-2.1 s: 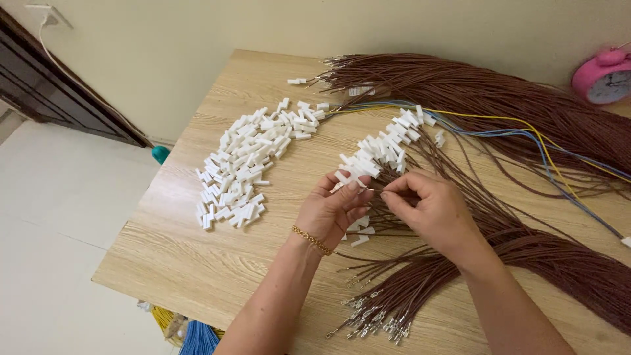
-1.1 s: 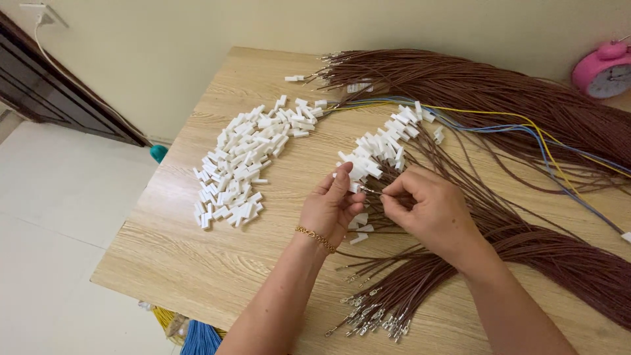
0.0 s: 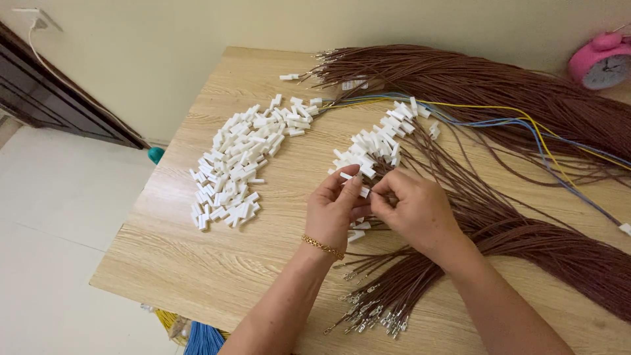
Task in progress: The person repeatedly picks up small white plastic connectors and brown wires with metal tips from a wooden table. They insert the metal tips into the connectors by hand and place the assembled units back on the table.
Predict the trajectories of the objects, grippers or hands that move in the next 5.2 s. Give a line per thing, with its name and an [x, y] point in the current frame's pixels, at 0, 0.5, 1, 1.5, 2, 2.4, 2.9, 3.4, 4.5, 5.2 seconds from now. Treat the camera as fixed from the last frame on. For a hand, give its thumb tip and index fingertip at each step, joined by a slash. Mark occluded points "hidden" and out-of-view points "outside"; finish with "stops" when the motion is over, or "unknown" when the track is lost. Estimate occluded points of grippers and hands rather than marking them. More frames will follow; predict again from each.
white plastic connector: hidden hidden hidden [315, 185] [357, 177] [356, 177] [367, 181] [357, 175] [365, 177] [362, 176]
brown wire with metal tip: hidden hidden [358, 255] [374, 192] [378, 178] [379, 177] [384, 175] [383, 179] [382, 185] [377, 184]
left hand: [356, 180]/[359, 169] [275, 188]/[266, 172] [259, 214]/[253, 196] [315, 190]/[316, 171] [349, 173]/[350, 159] [348, 174]/[347, 156] [363, 192]/[370, 170] [351, 173]/[363, 168] [364, 178]/[366, 168] [362, 175]/[363, 168]
right hand: [373, 197]/[382, 193] [372, 252]/[372, 243] [368, 262]/[375, 256] [379, 203]/[379, 195] [387, 184]/[388, 180] [386, 183]/[388, 179] [390, 181]/[393, 176] [391, 186]/[395, 180] [384, 187]/[393, 190] [380, 184]/[388, 187]

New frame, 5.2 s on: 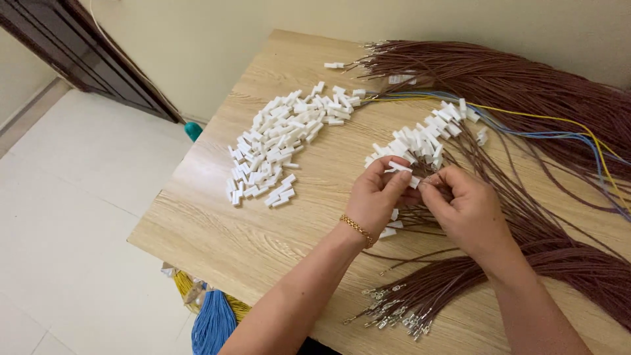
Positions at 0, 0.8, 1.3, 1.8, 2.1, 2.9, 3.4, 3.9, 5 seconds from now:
white plastic connector: hidden hidden [383, 173] [403, 175] [396, 176] [397, 180] [401, 181] [407, 182] hidden
brown wire with metal tip: hidden [461, 162] [420, 175] [425, 181] [427, 179] [426, 187] [425, 188] [425, 190] hidden
left hand: [406, 173]/[407, 166] [300, 178]/[293, 174] [375, 173]/[382, 166] [399, 183]/[404, 159] [390, 171]/[395, 172] [387, 167]/[397, 172] [388, 166]/[403, 171] [403, 169]/[407, 174] [302, 206]/[294, 191]
right hand: [425, 185]/[433, 189] [456, 170]/[466, 166] [428, 186]/[428, 178] [432, 186]/[432, 181] [434, 187]/[435, 184] [431, 193]/[436, 192] [431, 193]/[434, 194] [429, 193]/[432, 192] [452, 168]/[453, 161]

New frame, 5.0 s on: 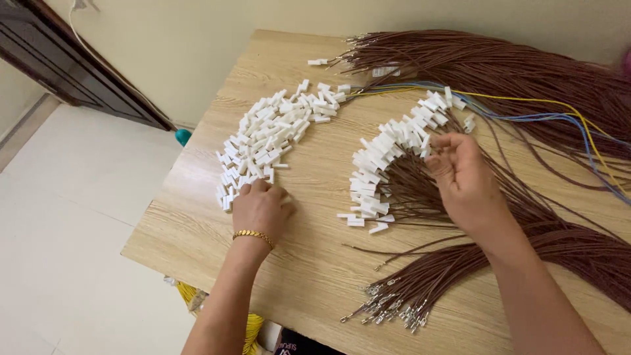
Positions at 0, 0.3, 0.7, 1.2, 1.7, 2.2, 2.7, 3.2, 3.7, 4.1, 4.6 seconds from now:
white plastic connector: hidden hidden [375, 166] [383, 165] [386, 168] [387, 174] [386, 176] [385, 174] [388, 176] [391, 177] [396, 177]
brown wire with metal tip: [432, 152] [406, 166] [404, 169] [408, 170] [411, 171] [410, 176] [407, 179] [406, 179] [409, 180] stops
left hand: [289, 206]/[280, 192] [322, 182]/[324, 174] [375, 175]/[377, 158] [370, 168]/[382, 161] [369, 159]/[385, 161] [373, 160]/[390, 167] [376, 161]/[387, 166] [380, 166]/[385, 164] [386, 173]/[391, 167] [392, 177]/[397, 169] [397, 178]/[401, 168]
right hand: [432, 155]/[433, 147] [413, 175]/[413, 166] [412, 177]/[411, 171] [417, 174]/[417, 173] [421, 176]/[422, 176] [419, 178]/[422, 182] [415, 179]/[419, 181] [413, 181]/[417, 184] [414, 182]/[424, 184] [415, 181]/[421, 185] [417, 182]/[418, 182]

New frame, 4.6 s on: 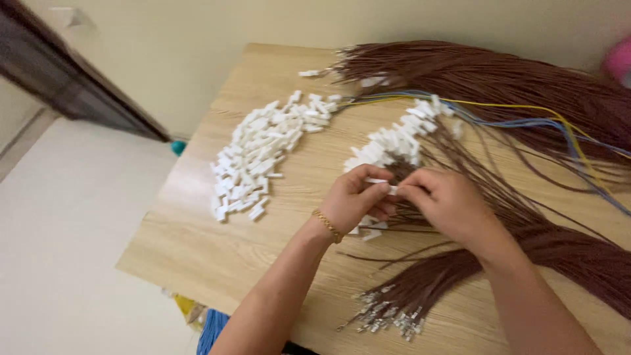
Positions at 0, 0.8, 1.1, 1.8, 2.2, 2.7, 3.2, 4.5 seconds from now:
white plastic connector: hidden hidden hidden [356, 183] [365, 182] [367, 182] [372, 183] [374, 179]
brown wire with metal tip: [364, 258] [355, 250] [384, 204] [388, 188] [396, 182] stops
left hand: [384, 185]/[387, 176] [258, 209]/[249, 207] [258, 210]/[252, 202] [356, 188]/[358, 168] [361, 192]/[368, 173] [348, 172]/[367, 172] [352, 173]/[369, 172] [377, 188]/[377, 172]
right hand: [403, 189]/[404, 189] [371, 256]/[378, 253] [398, 213]/[391, 208] [399, 192]/[399, 189] [405, 186]/[404, 184] [401, 189]/[403, 188] [400, 188]/[403, 189] [406, 187]/[409, 189]

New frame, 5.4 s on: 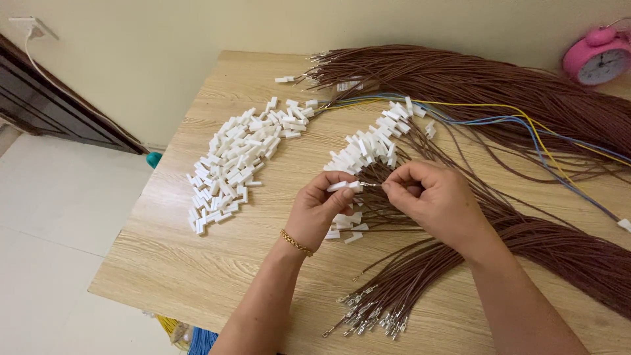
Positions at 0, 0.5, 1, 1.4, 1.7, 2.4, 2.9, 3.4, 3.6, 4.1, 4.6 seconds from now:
white plastic connector: [345, 186] [345, 189] [351, 191] [353, 191] [362, 187] hidden hidden hidden hidden hidden hidden
white plastic connector: hidden hidden hidden hidden hidden hidden [347, 177] [370, 178] [371, 178] [377, 177] [382, 177]
left hand: [349, 191]/[352, 182] [349, 193]/[354, 185] [354, 195]/[360, 187] [358, 192]/[363, 188] [353, 188]/[349, 166] [260, 174]/[258, 175] [333, 166]/[340, 158] [361, 175]/[371, 168] [361, 175]/[368, 169] [366, 184]/[375, 167] [365, 182]/[374, 174]
right hand: [387, 189]/[391, 189] [386, 193]/[391, 193] [381, 194]/[383, 193] [373, 194]/[375, 191] [382, 186]/[383, 177] [380, 255]/[385, 248] [408, 177]/[405, 172] [406, 178]/[407, 179] [402, 184]/[405, 186] stops

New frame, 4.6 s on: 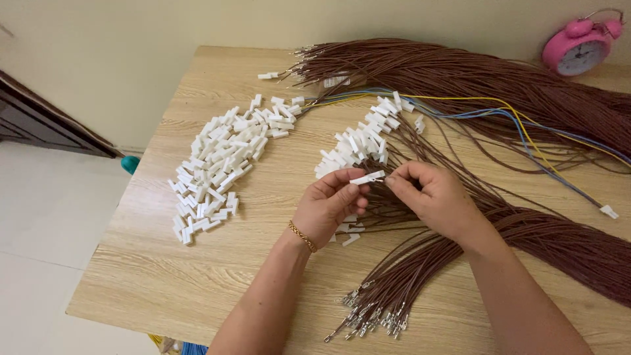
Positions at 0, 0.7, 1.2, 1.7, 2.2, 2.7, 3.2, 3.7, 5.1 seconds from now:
white plastic connector: [368, 177] [360, 184] [362, 188] [358, 189] [348, 183] [352, 186] [353, 188] [355, 188] hidden
left hand: [351, 184]/[360, 175] [339, 174]/[355, 175] [354, 185]/[359, 168] [354, 185]/[359, 168] [357, 192]/[356, 175] [359, 191]/[359, 178] [358, 190]/[361, 180] [355, 188]/[362, 182] [307, 157]/[302, 134]
right hand: [391, 183]/[393, 186] [391, 186]/[393, 185] [386, 190]/[390, 188] [394, 185]/[398, 185] [393, 189]/[396, 188] [388, 191]/[392, 190] [389, 194]/[394, 192] [389, 195]/[393, 195] [367, 263]/[366, 247]

